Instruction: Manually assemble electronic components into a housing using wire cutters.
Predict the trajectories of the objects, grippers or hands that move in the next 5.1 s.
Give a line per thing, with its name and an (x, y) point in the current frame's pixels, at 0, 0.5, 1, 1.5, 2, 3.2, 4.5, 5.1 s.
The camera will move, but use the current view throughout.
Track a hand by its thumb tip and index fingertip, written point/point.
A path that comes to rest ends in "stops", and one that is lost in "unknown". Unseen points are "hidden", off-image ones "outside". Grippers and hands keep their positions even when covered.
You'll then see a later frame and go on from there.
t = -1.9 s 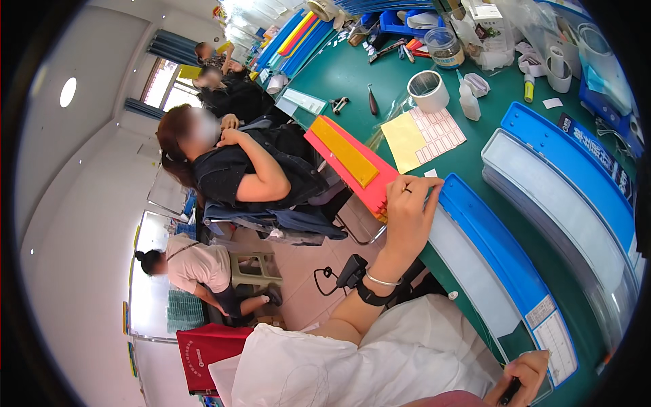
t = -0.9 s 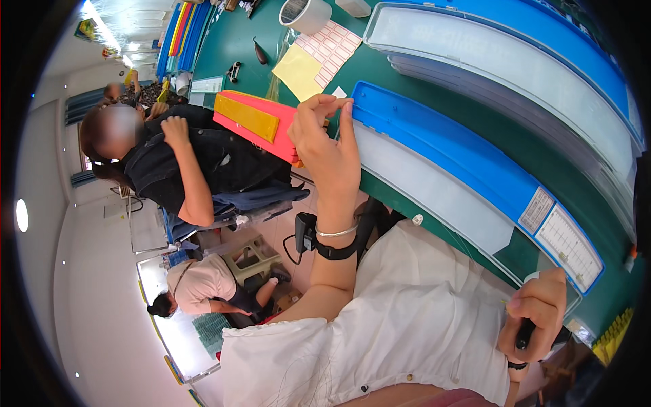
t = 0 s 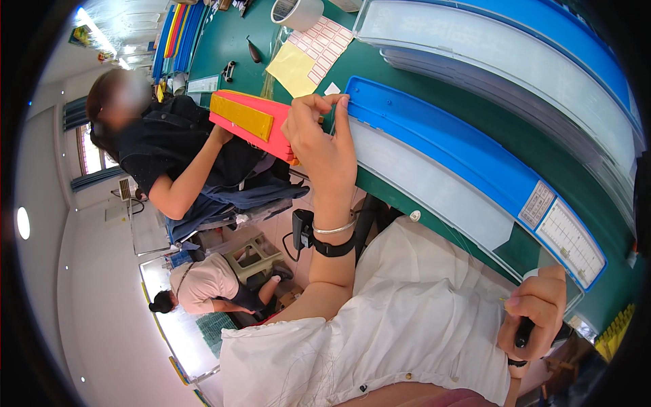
black-handled wire cutters: (524, 332) (525, 330) (552, 323) (570, 301) (579, 299) (579, 304) (541, 300) (540, 299)
left hand: (344, 100)/(326, 109) (344, 100)/(325, 108) (344, 100)/(329, 101) (348, 97)/(331, 93) (363, 115)/(353, 110) (366, 123)/(363, 117) (341, 114)/(334, 108) (345, 105)/(323, 99)
right hand: (495, 310)/(511, 301) (494, 310)/(513, 299) (541, 294)/(549, 289) (570, 275)/(572, 270) (580, 271)/(581, 265) (578, 273)/(581, 264) (516, 267)/(531, 261) (513, 269)/(528, 261)

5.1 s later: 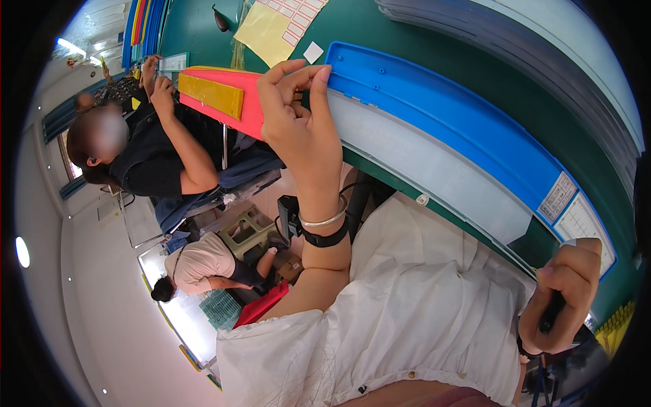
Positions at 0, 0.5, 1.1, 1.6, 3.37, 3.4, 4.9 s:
long blue plastic case with clear hinged lid: (466, 156) (471, 150) (474, 160) (476, 160) (531, 199) (531, 198) (495, 188)
black-handled wire cutters: (551, 312) (556, 308) (590, 298) (592, 289) hidden hidden (600, 284)
left hand: (325, 71)/(297, 66) (328, 65)/(301, 65) (330, 69)/(307, 64) (333, 69)/(309, 59) (570, 224)/(580, 223) (570, 225)/(580, 223) (522, 290)/(560, 239)
right hand: (526, 271)/(545, 271) (531, 267)/(549, 267) (591, 267)/(594, 256) (596, 256)/(596, 249) unknown

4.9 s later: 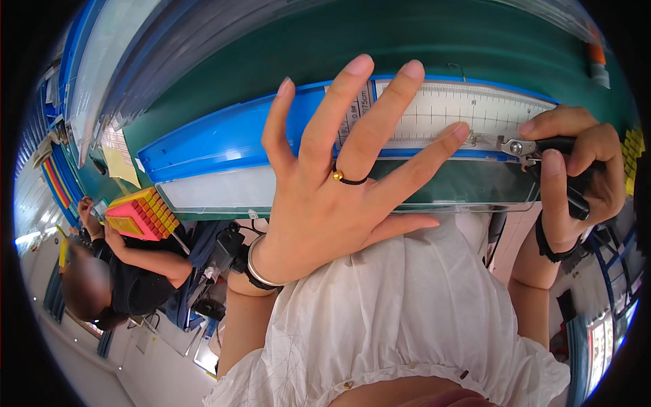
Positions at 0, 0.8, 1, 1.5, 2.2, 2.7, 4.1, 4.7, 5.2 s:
long blue plastic case with clear hinged lid: (300, 158) (303, 158) (301, 158) (301, 159) (303, 161) (303, 160) (301, 161) (341, 166) (344, 162)
black-handled wire cutters: (549, 158) (548, 155) (550, 156) (551, 160) (551, 160) (552, 157) (552, 157) (602, 202) (591, 200)
left hand: (433, 225)/(442, 139) (429, 216)/(432, 135) (430, 215)/(435, 135) (433, 212)/(436, 131) (436, 215)/(439, 139) (435, 214)/(442, 141) (436, 222)/(433, 147) (519, 183)/(573, 171) (501, 174)/(543, 171)
right hand: (549, 146)/(573, 164) (550, 145)/(575, 166) (550, 145)/(574, 168) (548, 154)/(578, 169) (550, 150)/(580, 168) (554, 147)/(577, 165) (551, 149)/(582, 168) (611, 216)/(623, 205) (597, 210)/(611, 191)

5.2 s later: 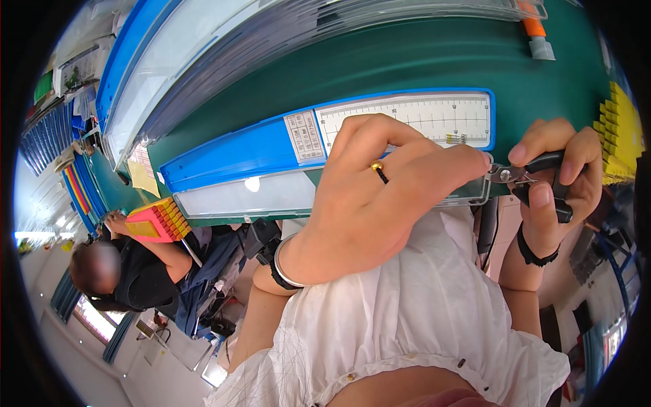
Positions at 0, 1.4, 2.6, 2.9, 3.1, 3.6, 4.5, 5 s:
black-handled wire cutters: (534, 178) (531, 144) stops
left hand: (426, 169)/(459, 157) (429, 219)/(439, 147) (428, 215)/(435, 149) (427, 215)/(436, 150) (428, 215)/(437, 148) (427, 214)/(430, 144) (427, 214)/(436, 147) (422, 212)/(427, 140)
right hand: (536, 185)/(566, 166) (529, 142)/(553, 145) (533, 141)/(556, 147) (535, 142)/(557, 147) (529, 146)/(552, 150) (529, 147)/(554, 148) (531, 137)/(557, 142) (529, 141)/(554, 145)

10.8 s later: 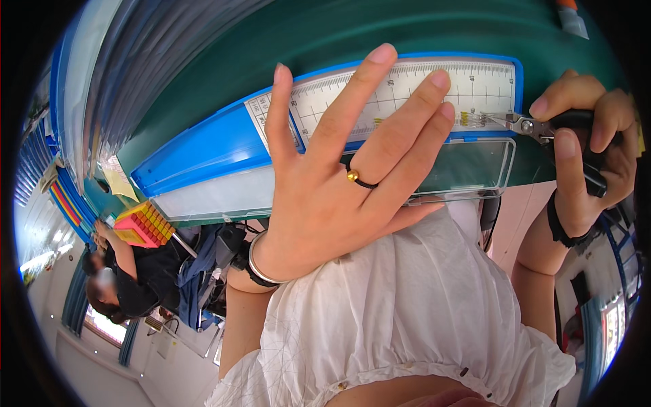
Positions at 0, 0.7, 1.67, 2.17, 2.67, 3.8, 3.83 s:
black-handled wire cutters: hidden (520, 149) hidden hidden (502, 128) (581, 227) (596, 233)
left hand: (432, 199)/(434, 114) (371, 214)/(360, 130) (375, 211)/(375, 133) (377, 211)/(376, 131) (381, 205)/(368, 126) (366, 194)/(334, 130) (359, 195)/(326, 133)

